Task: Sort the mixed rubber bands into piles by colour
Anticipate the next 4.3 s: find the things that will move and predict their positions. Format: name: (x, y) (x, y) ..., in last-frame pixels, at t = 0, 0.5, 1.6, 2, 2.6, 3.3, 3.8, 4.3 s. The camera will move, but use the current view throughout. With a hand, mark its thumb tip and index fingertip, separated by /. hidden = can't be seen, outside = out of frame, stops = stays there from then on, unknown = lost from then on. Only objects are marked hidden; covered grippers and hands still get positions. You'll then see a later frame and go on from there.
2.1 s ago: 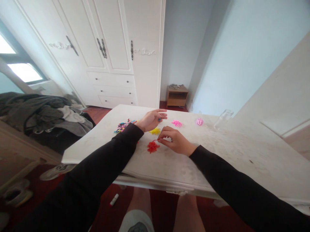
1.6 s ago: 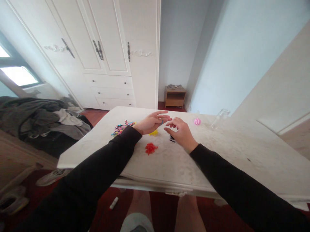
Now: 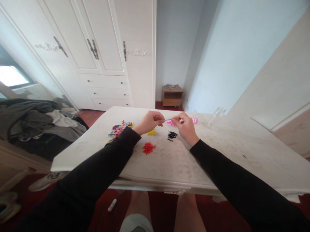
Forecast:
blue rubber band: (168, 120) (169, 118) (169, 113) (157, 112) hidden hidden hidden hidden
left hand: (164, 122)/(163, 122) (164, 119)/(163, 121) (158, 114)/(157, 116) (154, 114)/(154, 116) (148, 114)/(148, 117) (131, 122)/(130, 123) (125, 132)/(125, 132) (123, 131)/(123, 131)
right hand: (173, 118)/(174, 121) (174, 117)/(175, 120) (181, 113)/(182, 116) (177, 115)/(177, 118) (175, 118)/(175, 120) (178, 118)/(177, 121) stops

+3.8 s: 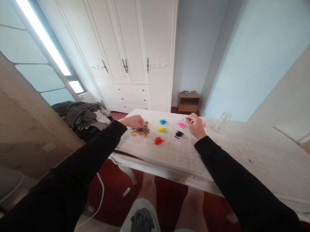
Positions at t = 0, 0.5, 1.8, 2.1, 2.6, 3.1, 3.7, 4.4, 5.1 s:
left hand: (143, 128)/(143, 128) (141, 126)/(142, 127) (142, 127)/(142, 127) (142, 127)/(144, 126) (144, 129)/(144, 124) (143, 130)/(144, 127) (154, 124)/(152, 121) (181, 124)/(180, 121) (181, 125)/(178, 121)
right hand: (186, 119)/(185, 122) (186, 119)/(185, 122) (185, 121)/(185, 124) (185, 121)/(185, 124) (185, 121)/(185, 125) (184, 121)/(185, 125) (213, 108)/(221, 100) (180, 123)/(181, 124) (182, 124)/(181, 126)

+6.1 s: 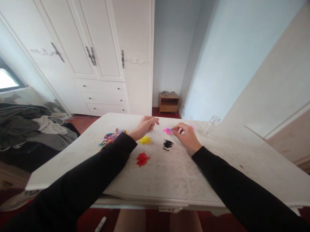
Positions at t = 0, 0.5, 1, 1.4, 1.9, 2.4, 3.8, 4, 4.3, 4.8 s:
blue rubber band: (170, 130) (169, 130) (169, 130) (169, 130) (168, 130) (169, 123) (145, 125) hidden hidden hidden
left hand: (159, 119)/(157, 124) (168, 131)/(166, 131) (166, 130)/(165, 132) (166, 130)/(165, 132) (166, 131)/(165, 133) (157, 123)/(156, 125) (145, 125)/(145, 127) (153, 117)/(155, 124) (162, 119)/(169, 134) unknown
right hand: (172, 130)/(172, 132) (172, 131)/(172, 133) (172, 131)/(172, 134) (172, 132)/(172, 134) (171, 132)/(171, 134) (180, 124)/(181, 127) (172, 131)/(173, 134) (171, 132)/(172, 134) (166, 135)/(165, 135) (163, 137)/(163, 138)

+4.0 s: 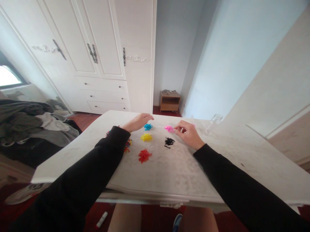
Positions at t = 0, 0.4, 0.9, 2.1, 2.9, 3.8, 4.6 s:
red rubber band: hidden hidden hidden (175, 121) (175, 121) (175, 122) (165, 122)
left hand: (154, 115)/(156, 121) (164, 117)/(171, 132) unknown
right hand: (173, 129)/(174, 132) (168, 132)/(167, 133) (165, 135)/(165, 136) (186, 118)/(186, 120) (188, 117)/(187, 120) (185, 119)/(185, 122) (185, 119)/(186, 121)

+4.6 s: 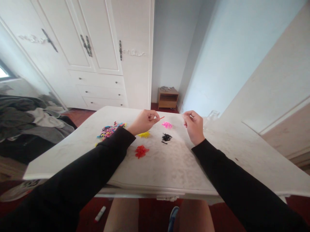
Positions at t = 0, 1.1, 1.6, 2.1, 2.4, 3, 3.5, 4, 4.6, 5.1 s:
red rubber band: (162, 118) (167, 124) (172, 120) (144, 148) hidden hidden hidden hidden hidden hidden
left hand: (160, 120)/(157, 123) (165, 125)/(163, 127) (163, 119)/(161, 121) (156, 123)/(161, 114) (159, 127)/(164, 117) (166, 133)/(172, 120) (162, 124)/(166, 121) (167, 124)/(165, 124) stops
right hand: (183, 115)/(183, 116) (170, 123)/(170, 125) (174, 119)/(174, 122) (147, 147)/(146, 148) (157, 134)/(156, 134) (161, 130)/(161, 130) (169, 122)/(168, 124) stops

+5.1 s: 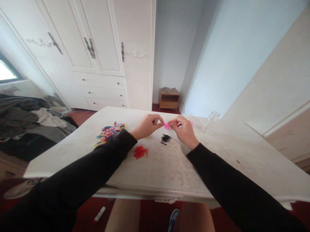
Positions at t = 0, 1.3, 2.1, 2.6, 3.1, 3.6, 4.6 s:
pink rubber band: (166, 124) (168, 117) (166, 122) hidden hidden hidden hidden
left hand: (164, 124)/(162, 125) (157, 119)/(155, 121) (154, 121)/(154, 122) (157, 116)/(157, 116) (154, 123)/(160, 115) (160, 130)/(168, 115) (159, 123)/(164, 108)
right hand: (168, 124)/(168, 125) (178, 118)/(179, 119) (178, 118)/(179, 120) (172, 122)/(173, 123) (172, 121)/(171, 122) (158, 129)/(156, 128) (167, 123)/(167, 125)

